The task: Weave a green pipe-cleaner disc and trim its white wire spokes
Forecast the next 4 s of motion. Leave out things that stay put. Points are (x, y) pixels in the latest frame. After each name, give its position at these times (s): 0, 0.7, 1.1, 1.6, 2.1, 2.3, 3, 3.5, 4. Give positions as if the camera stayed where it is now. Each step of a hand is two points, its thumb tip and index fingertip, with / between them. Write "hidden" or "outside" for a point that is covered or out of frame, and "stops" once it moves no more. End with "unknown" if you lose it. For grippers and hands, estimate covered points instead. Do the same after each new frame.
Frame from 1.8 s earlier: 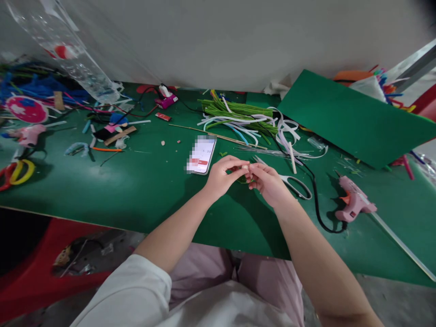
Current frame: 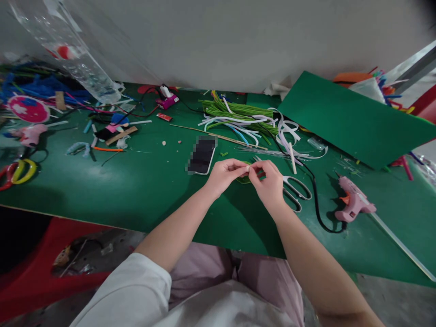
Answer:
left hand: (249, 170)/(248, 167) (247, 168)/(245, 160) (248, 169)/(248, 163) (247, 169)/(248, 159) (246, 167)/(243, 156) (246, 167)/(241, 156) (247, 167)/(240, 161) (247, 168)/(239, 164) (247, 169)/(236, 167)

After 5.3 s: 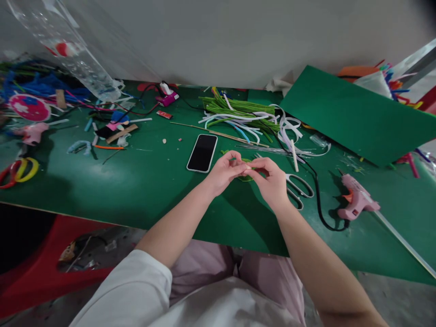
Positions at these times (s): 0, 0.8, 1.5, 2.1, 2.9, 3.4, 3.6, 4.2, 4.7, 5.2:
green woven pipe-cleaner disc: (245, 172) (245, 172) (245, 171) (243, 171) (242, 168) (250, 169) (248, 169) (245, 169) (251, 157) (249, 157)
small cream round piece: (247, 168) (249, 177) (251, 183) stops
left hand: (247, 167)/(239, 163) (235, 156)/(234, 153) (238, 165)/(244, 164) (237, 165)/(244, 163) (240, 171)/(248, 152) (251, 175)/(250, 152) (250, 176)/(247, 151) (251, 180)/(248, 155) (250, 169)/(242, 146) (245, 163)/(246, 158)
right hand: (248, 170)/(248, 167) (249, 164)/(248, 161) (253, 163)/(250, 157) (247, 165)/(244, 163) (245, 166)/(244, 163) (258, 176)/(257, 175) (257, 181)/(255, 181) (252, 170)/(251, 164) (257, 162)/(265, 146) (258, 162)/(259, 156)

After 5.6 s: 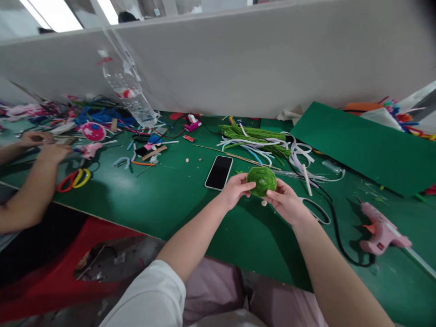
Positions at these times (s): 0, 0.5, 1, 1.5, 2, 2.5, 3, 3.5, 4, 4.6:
green woven pipe-cleaner disc: (261, 181) (260, 181) (260, 186) (263, 184) (259, 187) (262, 189) (260, 192) (259, 193) (259, 188) (261, 188)

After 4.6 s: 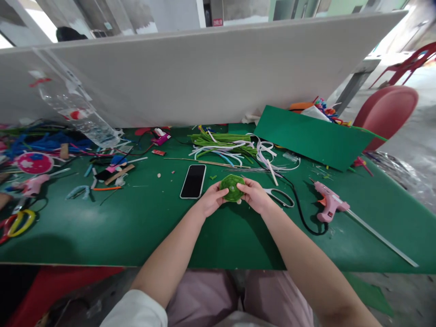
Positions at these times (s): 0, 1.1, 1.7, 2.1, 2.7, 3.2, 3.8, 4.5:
green woven pipe-cleaner disc: (232, 188) (232, 185) (228, 183) (222, 189) (231, 192) stops
left hand: (230, 189)/(231, 182) (230, 189)/(228, 183) (220, 182)/(222, 178) (219, 183)/(220, 179) (223, 187)/(222, 182) (226, 182)/(228, 178) (233, 153)/(232, 151) (225, 104)/(224, 104)
right hand: (237, 185)/(236, 183) (238, 183)/(237, 180) (242, 176)/(240, 178) (264, 174)/(263, 173) (276, 204)/(273, 203) (259, 214)/(256, 216) (260, 217)/(256, 218) (261, 218)/(257, 219)

